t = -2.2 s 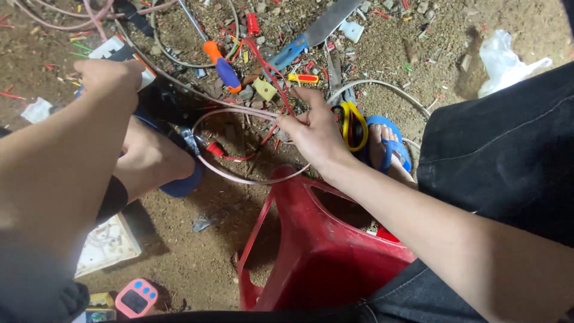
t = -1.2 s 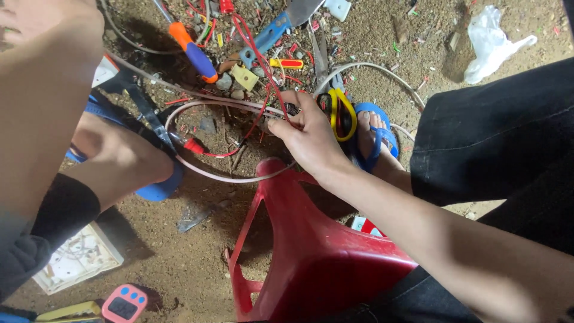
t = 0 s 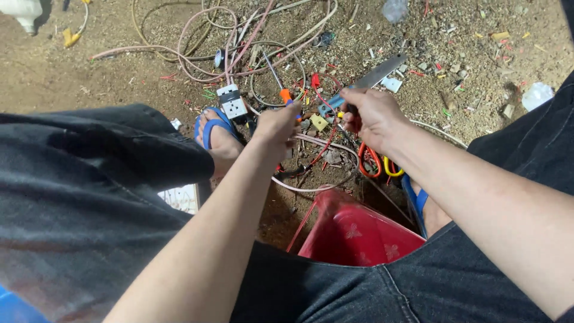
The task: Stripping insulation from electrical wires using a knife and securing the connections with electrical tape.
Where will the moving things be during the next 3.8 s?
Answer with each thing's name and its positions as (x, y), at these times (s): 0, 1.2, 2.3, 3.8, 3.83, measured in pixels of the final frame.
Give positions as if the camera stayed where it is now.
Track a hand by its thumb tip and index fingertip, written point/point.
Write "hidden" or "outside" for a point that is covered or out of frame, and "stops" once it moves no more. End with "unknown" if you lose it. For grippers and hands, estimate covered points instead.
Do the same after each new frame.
thin red wire: (336, 90) (308, 101) (309, 100) (310, 110) (310, 110)
white sheathed cable: (435, 129) (438, 149) hidden (436, 152) (436, 152)
left hand: (298, 105)/(298, 115) (311, 109)/(304, 93) (315, 107)/(305, 95) (303, 106)/(295, 98) (303, 106)/(296, 98)
right hand: (342, 90)/(346, 94) (323, 117)/(325, 114) (322, 115)/(327, 111) (325, 125)/(323, 128) (325, 125)/(324, 129)

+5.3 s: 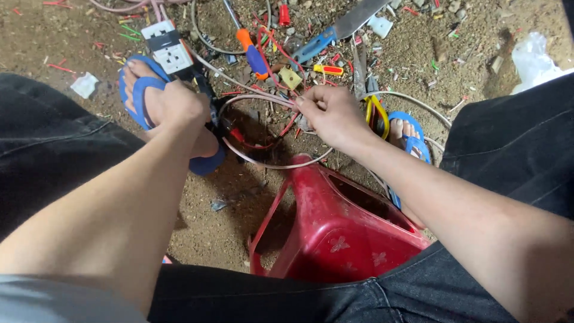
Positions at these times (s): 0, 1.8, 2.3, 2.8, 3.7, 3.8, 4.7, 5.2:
thin red wire: (276, 76) (283, 71) (311, 42) (310, 100) hidden hidden (315, 130) (318, 138)
black electrical tape roll: hidden hidden outside (276, 35) (278, 84) (276, 87) (269, 82) (273, 76)
white sheathed cable: (408, 98) (415, 68) hidden hidden hidden hidden hidden hidden
right hand: (304, 104)/(299, 111) (310, 96)/(305, 102) (342, 43)/(339, 24) (343, 54)/(326, 44) (297, 88)/(299, 75) (292, 94)/(295, 75) (287, 101)/(289, 84) (286, 83)/(295, 75)

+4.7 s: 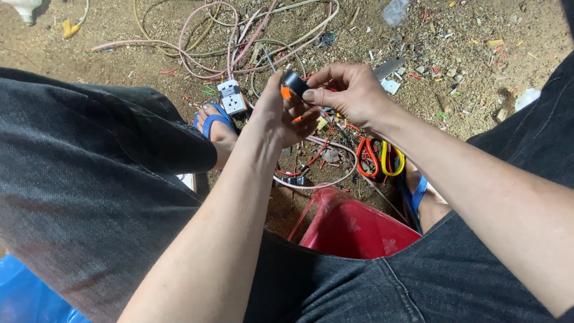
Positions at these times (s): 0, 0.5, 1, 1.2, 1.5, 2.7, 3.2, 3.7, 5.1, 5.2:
thin red wire: (327, 121) (330, 126) (330, 127) (330, 127) (328, 128) (330, 135) (333, 130) (334, 124) (314, 100) (313, 102)
black electrical tape roll: (296, 87) (299, 85) (295, 88) (297, 89) (300, 90) (312, 99) (308, 102) (310, 99) (291, 95) (293, 97)
left hand: (281, 70)/(303, 95) (282, 64)/(301, 95) (288, 80)/(305, 102) (290, 81)/(308, 103) (293, 80)/(310, 102) (292, 80)/(319, 110) (290, 84)/(316, 113) (300, 80)/(311, 103) (286, 97)/(298, 102) (287, 100)/(301, 104)
right hand: (307, 98)/(310, 87) (307, 83)/(313, 81) (298, 90)/(303, 89) (301, 85)/(306, 89) (306, 83)/(311, 89) (331, 104)/(322, 97) (322, 99)/(320, 99) (329, 93)/(330, 88) (310, 85)/(309, 80) (309, 89)/(310, 84)

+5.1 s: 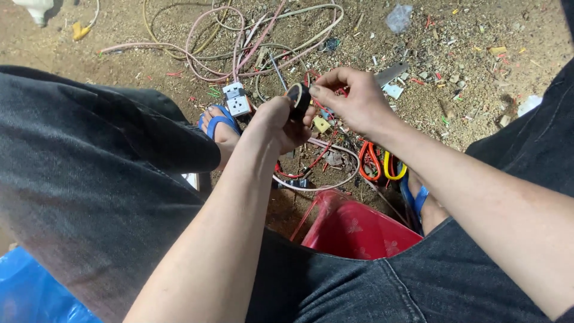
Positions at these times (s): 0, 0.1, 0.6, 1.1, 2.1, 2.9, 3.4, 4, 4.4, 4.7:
thin red wire: (321, 106) (321, 108) (322, 110) (315, 86) (313, 84) (313, 82) (311, 85) (311, 91) stops
black electrical tape roll: (299, 100) (300, 103) (302, 104) (305, 107) (301, 111) (311, 110) (308, 110) (317, 118) (311, 119) (309, 119)
left hand: (293, 103)/(305, 108) (294, 105)/(308, 109) (300, 108)/(309, 116) (305, 111)/(309, 118) (292, 111)/(300, 120) (304, 115)/(309, 124) (306, 115)/(304, 122) (316, 115)/(318, 115) (316, 112)/(317, 116) (318, 110)/(314, 120)
right hand: (318, 91)/(316, 86) (317, 96)/(317, 90) (322, 100)/(318, 94) (326, 100)/(327, 99) (318, 102)/(319, 100) (335, 94)/(329, 95) (329, 99)/(332, 105) (326, 103)/(326, 103) (334, 105)/(328, 102) (333, 94)/(321, 105)

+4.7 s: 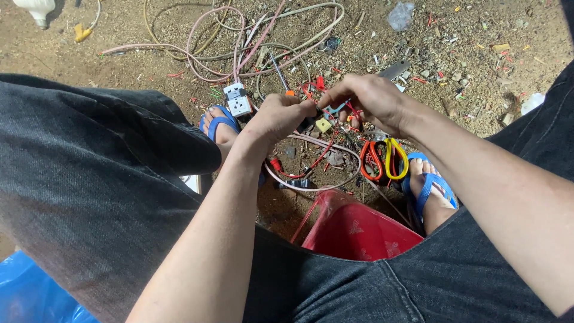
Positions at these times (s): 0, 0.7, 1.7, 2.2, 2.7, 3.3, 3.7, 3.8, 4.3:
thin red wire: (309, 90) (312, 93) (312, 96) (332, 77) (316, 80) (330, 77) (329, 74) (330, 74) (320, 77)
black electrical tape roll: (309, 117) (308, 119) hidden hidden hidden (305, 121) (290, 119) (288, 123) (295, 126)
white sheathed cable: hidden hidden hidden (396, 136) (396, 134) (409, 140) (414, 143) (415, 143) (410, 141)
left hand: (319, 107)/(315, 117) (316, 110)/(316, 117) (324, 109)/(324, 118) (337, 108)/(334, 117) (320, 103)/(294, 137) (321, 115)/(317, 134) (296, 120)/(292, 140) (299, 110)/(286, 141) (293, 128)/(286, 125)
right hand: (333, 91)/(322, 103) (328, 96)/(333, 98) (323, 105)/(330, 100) (347, 93)/(350, 91) (330, 91)/(332, 86) (346, 88)/(348, 85) (349, 80)/(351, 73) (346, 82)/(350, 75) (331, 95)/(331, 88)

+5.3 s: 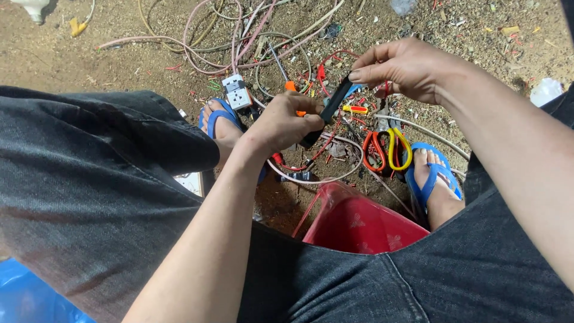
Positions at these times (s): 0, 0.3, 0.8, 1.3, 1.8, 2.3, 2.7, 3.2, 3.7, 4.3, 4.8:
thin red wire: (334, 57) (338, 54) (335, 38) (335, 49) (342, 84) (342, 84) (342, 84) hidden hidden hidden hidden
black electrical tape roll: (312, 135) (318, 145) (316, 142) (307, 134) (307, 125) (321, 117) (326, 112) (305, 104) (301, 100) (317, 115) (309, 118)
scissors with orange and yellow handles: (385, 135) (385, 135) (385, 135) (385, 135) (388, 131) (390, 127) (402, 121) (401, 76) (382, 106) (372, 112) (368, 120)
white sheathed cable: (422, 128) (429, 128) (426, 115) (406, 111) (412, 113) stops
left hand: (321, 124)/(328, 121) (325, 135)/(334, 131) (324, 113)/(332, 118) (325, 105)/(328, 108) (311, 98)/(313, 100) (326, 92)/(330, 96) (328, 86)/(328, 93) (298, 74)/(299, 82) (290, 73)/(294, 77) (321, 81)/(322, 80) (318, 83)/(317, 83)
right hand: (355, 81)/(355, 74) (362, 88)/(354, 81) (355, 82)/(337, 74) (368, 59)/(364, 59) (389, 151)/(398, 149) (371, 154)/(406, 147) (402, 142)/(415, 145) (426, 109)/(426, 110) (388, 130)/(417, 121) (374, 130)/(407, 125) (363, 136)/(406, 137)

